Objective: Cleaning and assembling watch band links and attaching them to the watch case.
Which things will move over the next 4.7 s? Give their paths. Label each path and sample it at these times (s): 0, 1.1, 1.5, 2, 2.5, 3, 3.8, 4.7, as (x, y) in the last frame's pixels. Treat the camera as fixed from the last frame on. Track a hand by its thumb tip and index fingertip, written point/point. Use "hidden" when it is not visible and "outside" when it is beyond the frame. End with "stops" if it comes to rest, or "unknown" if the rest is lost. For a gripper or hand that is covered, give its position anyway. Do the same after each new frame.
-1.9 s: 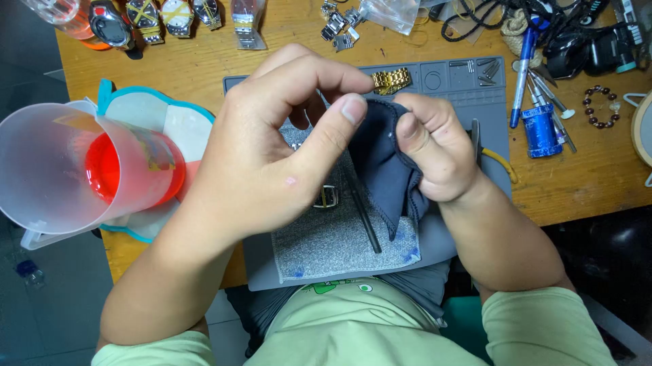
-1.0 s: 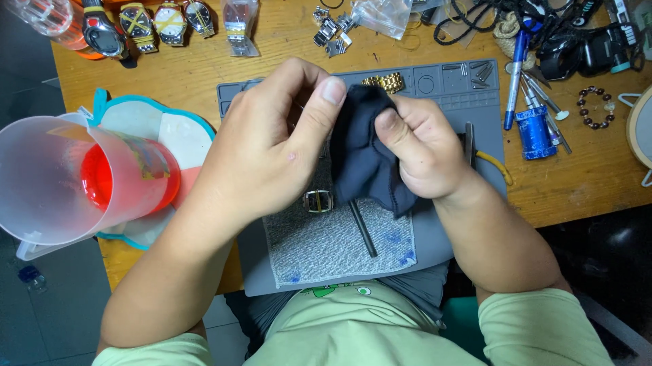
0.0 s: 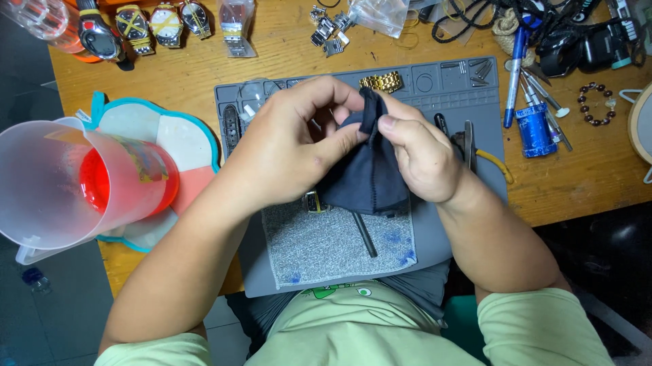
dark navy cleaning cloth: (365, 163) (362, 144) (353, 137) (355, 144) (363, 153) (376, 150) (365, 150) (368, 158)
silver link watch band: hidden (346, 93) (338, 79) hidden hidden hidden (370, 108) hidden
left hand: (357, 138)/(357, 118) (352, 111)/(352, 115) (349, 99)/(348, 113) (344, 100)/(359, 86) (341, 93)/(363, 90) (363, 134)/(368, 97) (358, 121)/(345, 129) (353, 140)/(353, 133)
right hand: (388, 121)/(339, 116) (372, 119)/(379, 140) (374, 117)/(362, 131) (365, 136)/(361, 132) (370, 132)/(366, 134) (379, 125)/(360, 112) (396, 123)/(392, 157) (364, 150)/(370, 160)

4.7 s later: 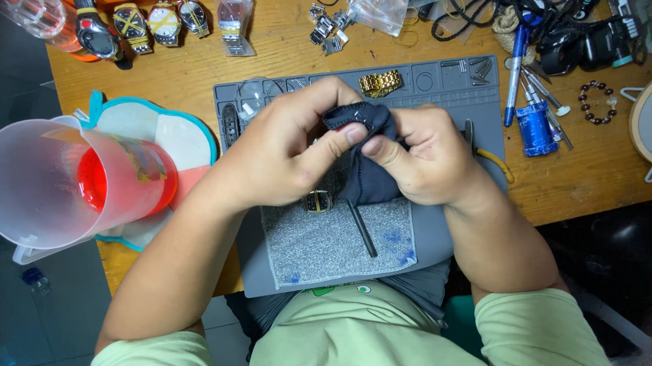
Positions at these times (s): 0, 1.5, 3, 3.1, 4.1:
dark navy cleaning cloth: (368, 155) (353, 130) (455, 87) (471, 52) (480, 97)
silver link watch band: hidden (347, 92) (549, 65) (536, 64) (350, 119)
watch case with yellow stripe: (318, 201) (318, 201) (318, 201) (318, 201) (306, 167)
left hand: (353, 136)/(353, 129) (310, 72)/(318, 77) (462, 53)/(464, 70) (449, 75)/(459, 66) (320, 190)/(312, 162)
right hand: (364, 147)/(370, 156) (403, 106)/(385, 132) (536, 58)/(559, 13) (533, 63)/(563, 15) (360, 123)/(350, 118)

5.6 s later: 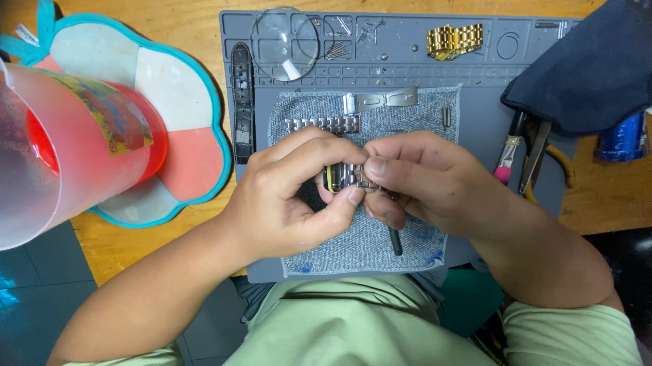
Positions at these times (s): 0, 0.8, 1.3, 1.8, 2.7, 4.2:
silver link watch band: (375, 181) (373, 169) (369, 160) (361, 165) (357, 167) hidden
watch case with yellow stripe: (338, 177) (325, 170) (324, 171) (327, 182) (333, 185) hidden
left hand: (353, 192)/(362, 163) (342, 178)/(348, 156) (338, 180)/(353, 133) (346, 185)/(358, 143) (351, 185)/(360, 140) (347, 197)/(350, 188)
right hand: (375, 167)/(371, 194) (364, 183)/(367, 167) (365, 169)/(373, 154) (361, 176)/(369, 162) (361, 179)/(370, 167) (355, 192)/(368, 192)

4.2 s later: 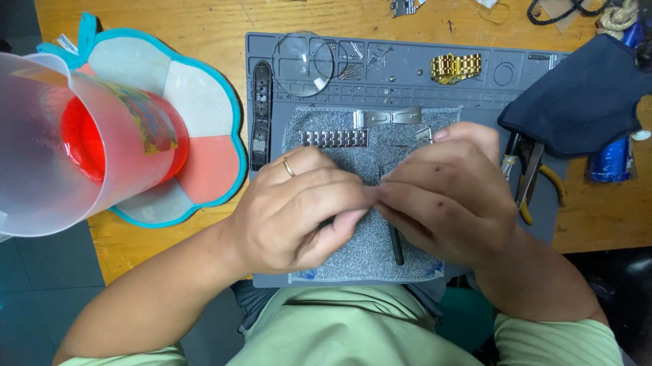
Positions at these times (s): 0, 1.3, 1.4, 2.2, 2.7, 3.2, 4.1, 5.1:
silver link watch band: hidden (379, 171) (368, 156) (365, 139) (359, 141) (356, 145) (360, 144) (364, 152)
watch case with yellow stripe: hidden (345, 172) (339, 167) (331, 153) (329, 153) (330, 152) (335, 149) (336, 154)
tiny metal pin: hidden hidden hidden hidden hidden (406, 145) (357, 172) (365, 166)
left hand: (362, 200)/(367, 191) (357, 190)/(366, 135) (354, 184)/(363, 129) (349, 170)/(350, 115) (344, 169)/(346, 118) (345, 168)/(346, 116) (337, 153)/(351, 129) (354, 164)/(359, 140)
right hand: (369, 197)/(381, 197) (372, 192)/(377, 162) (415, 155)/(416, 118) (401, 167)/(398, 159) (409, 154)/(406, 148) (424, 159)/(416, 132) (368, 190)/(367, 171) (369, 182)/(390, 171)

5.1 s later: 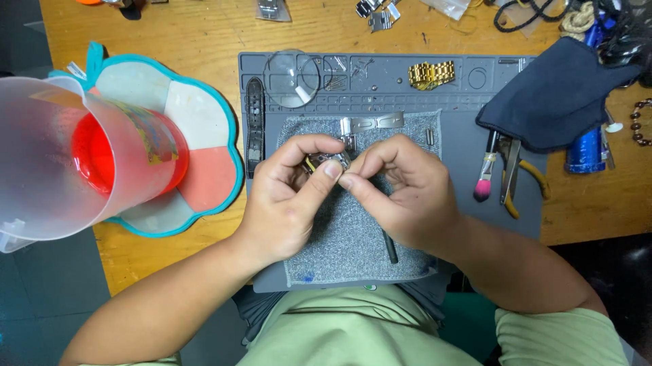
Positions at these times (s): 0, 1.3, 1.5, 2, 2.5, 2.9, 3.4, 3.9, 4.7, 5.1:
silver link watch band: (343, 160) (357, 181) (360, 190) (372, 198) (362, 189) (365, 185) (366, 184) (368, 183) (365, 193) (379, 176)
watch case with yellow stripe: (318, 163) (323, 176) (328, 182) (332, 190) (326, 182) (325, 178) (325, 178) (327, 180) stops
left hand: (335, 171)/(338, 150) (341, 192)/(338, 151) (347, 198)/(347, 152) (349, 209)/(357, 162) (339, 196)/(350, 140) (338, 191)/(347, 138) (341, 192)/(349, 140) (342, 194)/(351, 140) (340, 201)/(346, 153) (347, 210)/(351, 160)
right hand: (350, 187)/(367, 175) (343, 211)/(342, 164) (345, 219)/(344, 176) (362, 224)/(360, 190) (355, 202)/(349, 177) (355, 214)/(345, 172) (352, 203)/(347, 171) (359, 198)/(350, 171) (356, 199)/(364, 184) (360, 186)/(366, 159)

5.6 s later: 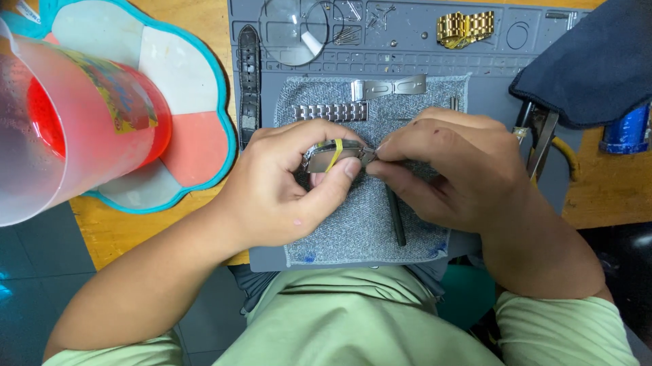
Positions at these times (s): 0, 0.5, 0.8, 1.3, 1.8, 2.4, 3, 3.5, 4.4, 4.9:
silver link watch band: (375, 157) (376, 161) (373, 162) (373, 162) (389, 161) (395, 147) (398, 144) (399, 141) (379, 171) (381, 170)
watch case with yellow stripe: (334, 156) (336, 160) (335, 160) (335, 160) (334, 160) (332, 145) (335, 149) (337, 148) (340, 169) (342, 168)
left hand: (351, 168)/(355, 158) (351, 179)/(356, 167) (348, 180)/(357, 168) (353, 178)/(358, 169) (350, 179)/(358, 166) (327, 131)/(353, 152) (324, 126)/(349, 176) (332, 132)/(349, 171) (356, 183)/(359, 170) (356, 181)/(360, 166)
right hand: (369, 169)/(385, 156) (368, 174)/(378, 157) (370, 173)/(379, 160) (368, 173)/(377, 160) (368, 174)/(385, 154) (372, 168)/(378, 127) (374, 157)/(379, 122) (376, 154)/(378, 119) (366, 179)/(384, 167) (368, 178)/(381, 171)

